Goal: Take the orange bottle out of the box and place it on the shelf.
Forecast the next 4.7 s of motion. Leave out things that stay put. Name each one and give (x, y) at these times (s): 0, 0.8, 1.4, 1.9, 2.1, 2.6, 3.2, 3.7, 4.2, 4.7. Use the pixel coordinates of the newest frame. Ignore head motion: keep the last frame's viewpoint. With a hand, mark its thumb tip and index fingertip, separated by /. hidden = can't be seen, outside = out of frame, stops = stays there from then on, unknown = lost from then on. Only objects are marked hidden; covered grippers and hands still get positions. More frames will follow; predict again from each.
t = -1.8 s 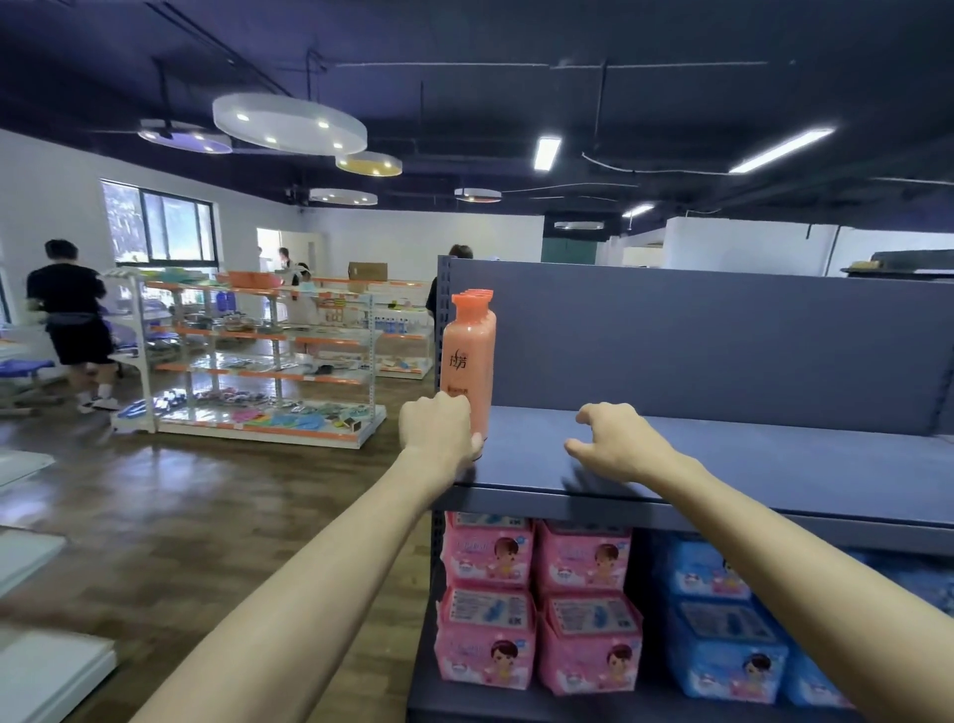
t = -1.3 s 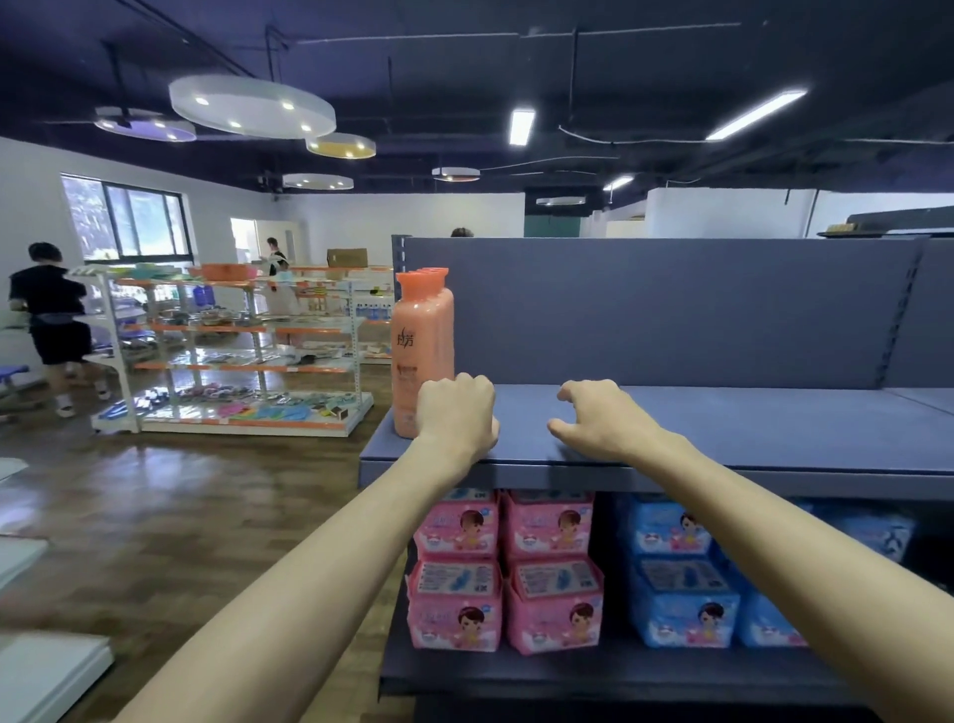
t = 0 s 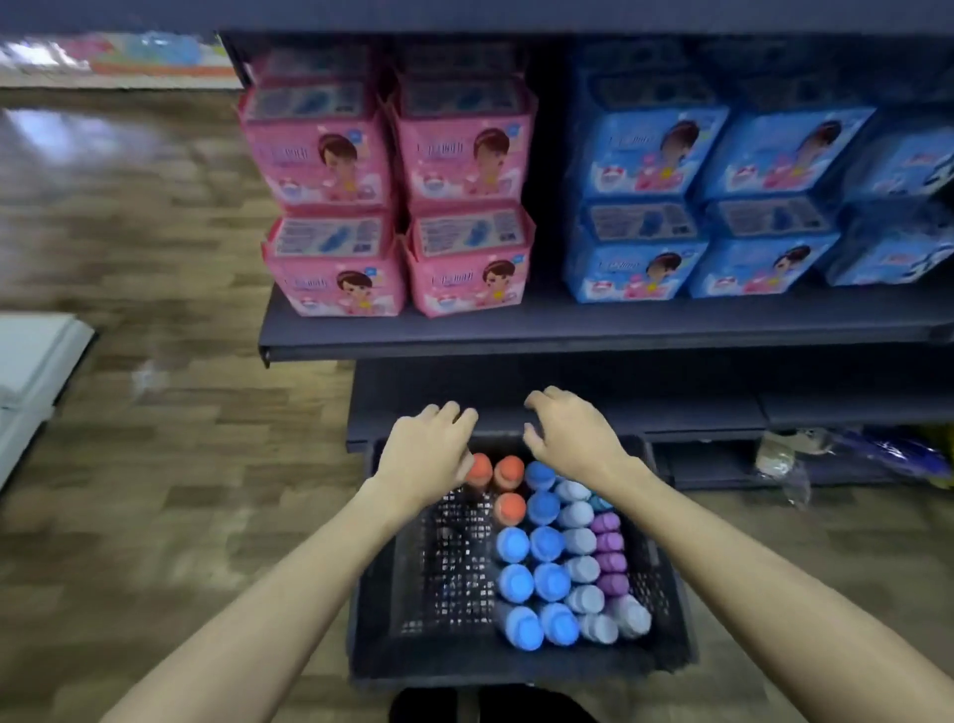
orange shampoo bottle: (479, 471) (479, 471) (464, 477) (462, 482) (464, 472) (454, 383) (406, 118) hidden outside outside
left hand: (455, 464)/(455, 438) (445, 489)/(437, 474) (432, 530)/(428, 515) (426, 522)/(422, 513) (416, 510)/(413, 499) (421, 405)/(413, 385) (354, 196)/(342, 157) outside outside outside
right hand: (528, 422)/(534, 407) (490, 480)/(486, 457) (480, 503)/(475, 471) (473, 493)/(467, 462) (467, 491)/(473, 458) (449, 397)/(460, 348) (406, 105)/(422, 8) unknown

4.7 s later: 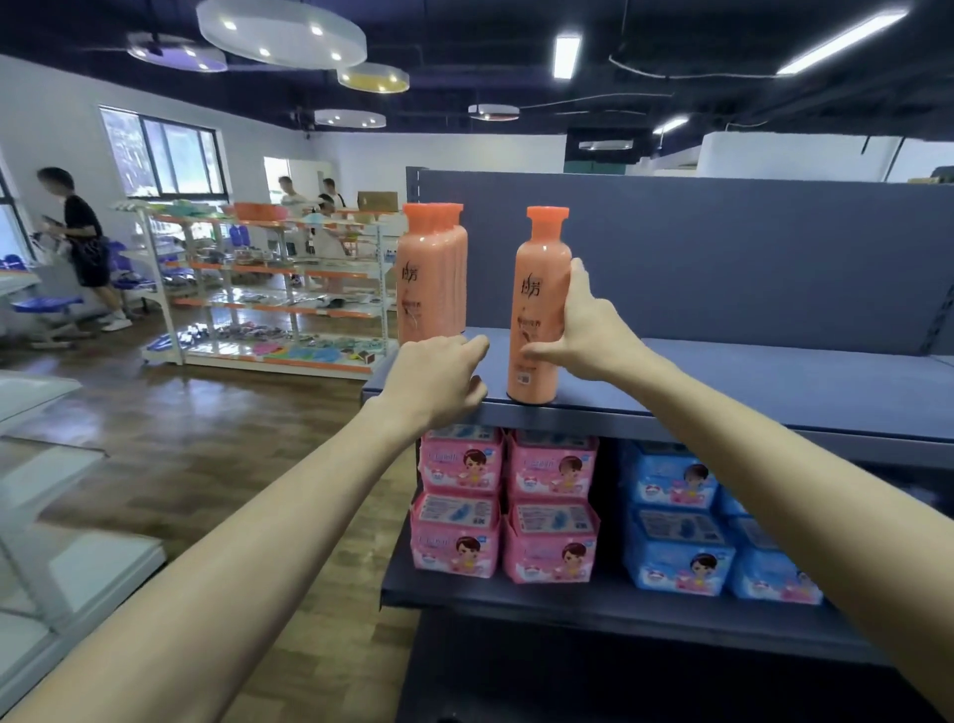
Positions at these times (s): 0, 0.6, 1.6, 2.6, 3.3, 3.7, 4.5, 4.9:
orange shampoo bottle: (538, 307) (532, 300) (506, 278) (489, 269) stops
left hand: (476, 370)/(471, 355) (482, 373)/(475, 363) (492, 346)/(486, 335) (491, 339)/(487, 321) (493, 339)/(491, 332) (523, 349)/(521, 336) (610, 579)/(596, 556) outside/(606, 699)
right hand: (523, 348)/(572, 264) (522, 361)/(546, 334) (500, 328)/(518, 309) (488, 314)/(500, 302) (517, 323)/(534, 311) (555, 333)/(572, 314) (654, 551)/(654, 509) (653, 709)/(654, 670)

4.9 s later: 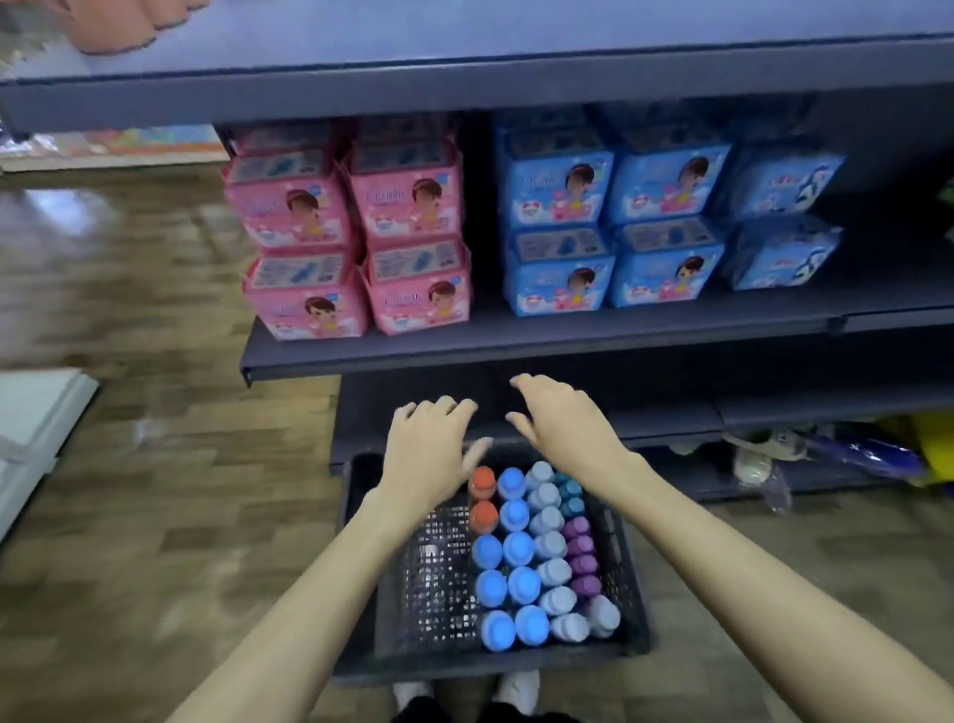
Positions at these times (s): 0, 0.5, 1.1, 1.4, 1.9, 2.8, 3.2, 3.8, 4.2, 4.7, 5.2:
orange shampoo bottle: (481, 483) (481, 483) (481, 483) (481, 483) (472, 482) (465, 404) (443, 286) outside outside outside outside
left hand: (486, 439)/(468, 414) (475, 515)/(456, 497) (456, 530)/(440, 512) (443, 524)/(433, 507) (438, 524)/(431, 510) (422, 446)/(417, 422) (394, 308)/(384, 279) outside outside outside outside
right hand: (508, 413)/(515, 382) (513, 498)/(525, 487) (492, 503)/(503, 490) (488, 490)/(490, 479) (484, 480)/(482, 466) (476, 384)/(476, 358) (451, 226)/(451, 179) outside outside outside outside

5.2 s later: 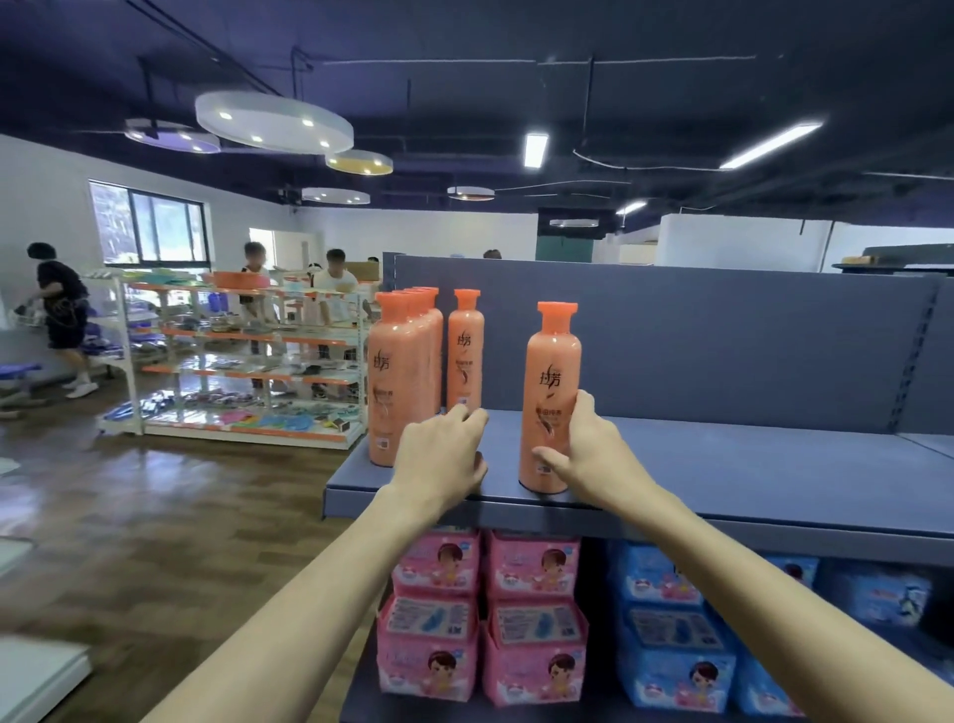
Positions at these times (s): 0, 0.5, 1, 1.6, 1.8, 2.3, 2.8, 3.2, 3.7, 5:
orange shampoo bottle: (550, 398) (501, 382) (475, 366) (467, 359) (466, 358) (463, 358) stops
left hand: (479, 440)/(479, 416) (438, 432)/(442, 418) (440, 441)/(450, 429) (449, 439)/(454, 422) (450, 439)/(455, 422) (451, 438)/(455, 422) (452, 434)/(459, 424) (437, 467)/(453, 443) (524, 470)/(508, 463) outside
right hand: (536, 450)/(564, 413) (490, 425)/(516, 403) (467, 406)/(490, 393) (460, 401)/(481, 390) (460, 403)/(481, 389) (458, 404)/(479, 388) (458, 412)/(485, 395) (511, 422)/(530, 397) (563, 446)/(580, 420) outside

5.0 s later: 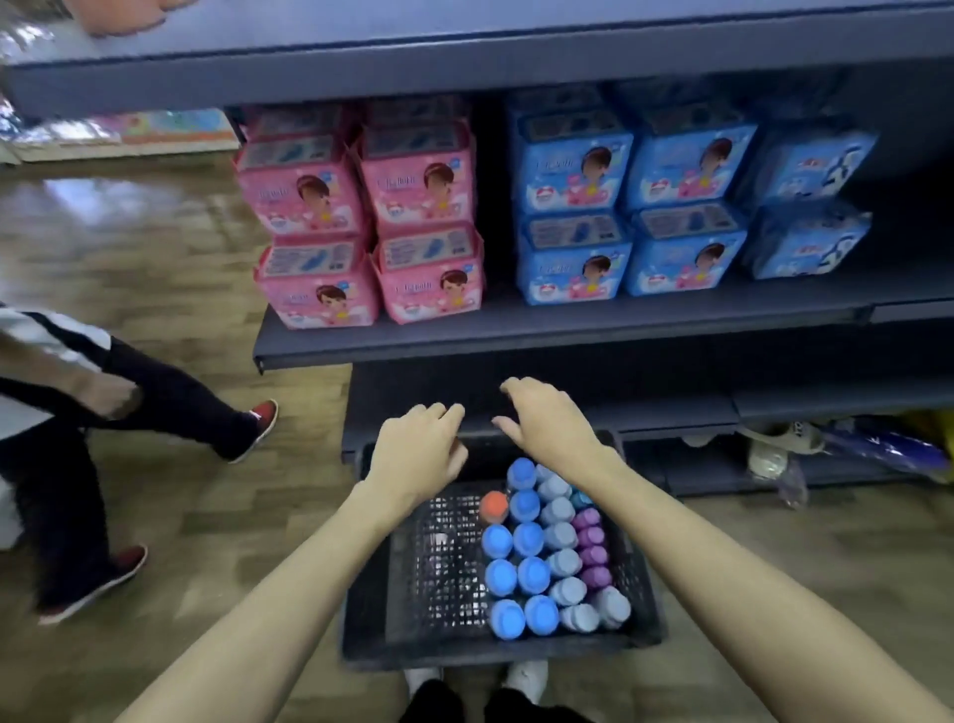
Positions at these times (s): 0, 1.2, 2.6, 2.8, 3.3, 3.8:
orange shampoo bottle: (493, 507) (479, 502) (462, 421) (443, 374) (296, 90) hidden
left hand: (451, 454)/(445, 435) (451, 543)/(448, 526) (436, 455)/(427, 444) (437, 393)/(423, 386) (358, 152)/(340, 167) outside
right hand: (494, 417)/(505, 390) (481, 511)/(498, 487) (462, 431)/(479, 392) (445, 376)/(467, 345) (339, 45)/(400, 36) outside

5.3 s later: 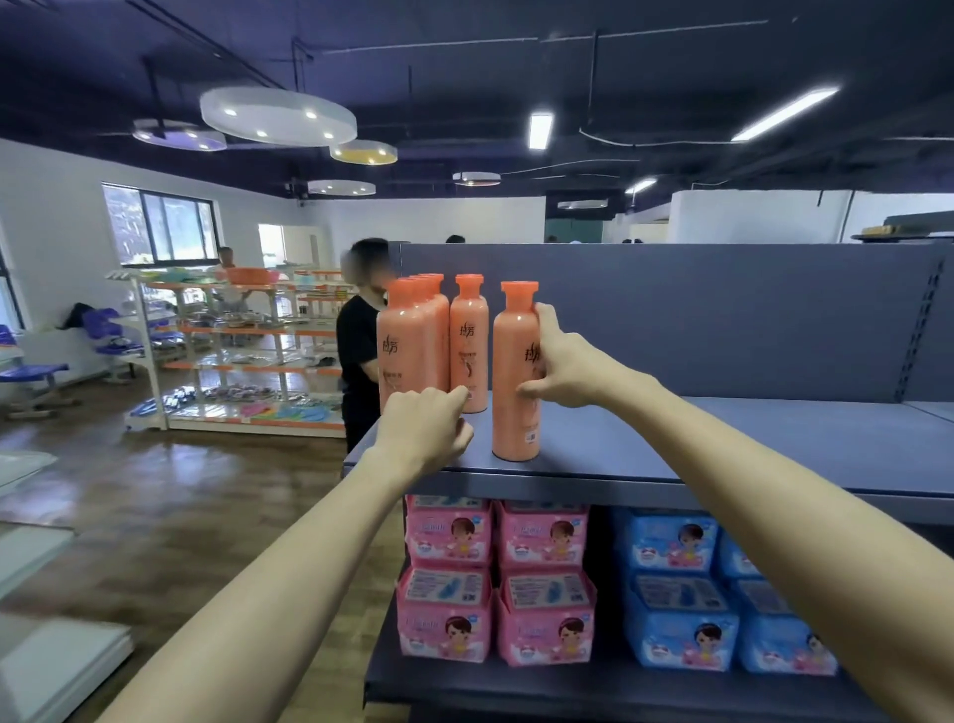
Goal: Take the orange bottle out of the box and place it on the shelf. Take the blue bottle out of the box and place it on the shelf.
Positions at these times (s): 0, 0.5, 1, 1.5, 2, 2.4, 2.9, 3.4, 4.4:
orange shampoo bottle: (517, 371) (508, 370) (476, 357) (465, 348) (463, 347) (460, 347) (462, 351) (462, 351) hidden
left hand: (462, 413)/(452, 407) (461, 429)/(451, 426) (464, 430)/(449, 426) (455, 424)/(446, 424) (452, 425)/(446, 424) (449, 428)/(443, 426) (472, 414)/(463, 398) (502, 511)/(497, 490) outside
right hand: (519, 388)/(530, 313) (500, 434)/(519, 366) (468, 427)/(494, 400) (456, 416)/(483, 395) (458, 413)/(485, 396) (454, 418)/(483, 401) (489, 427)/(519, 401) (534, 516)/(545, 475) outside

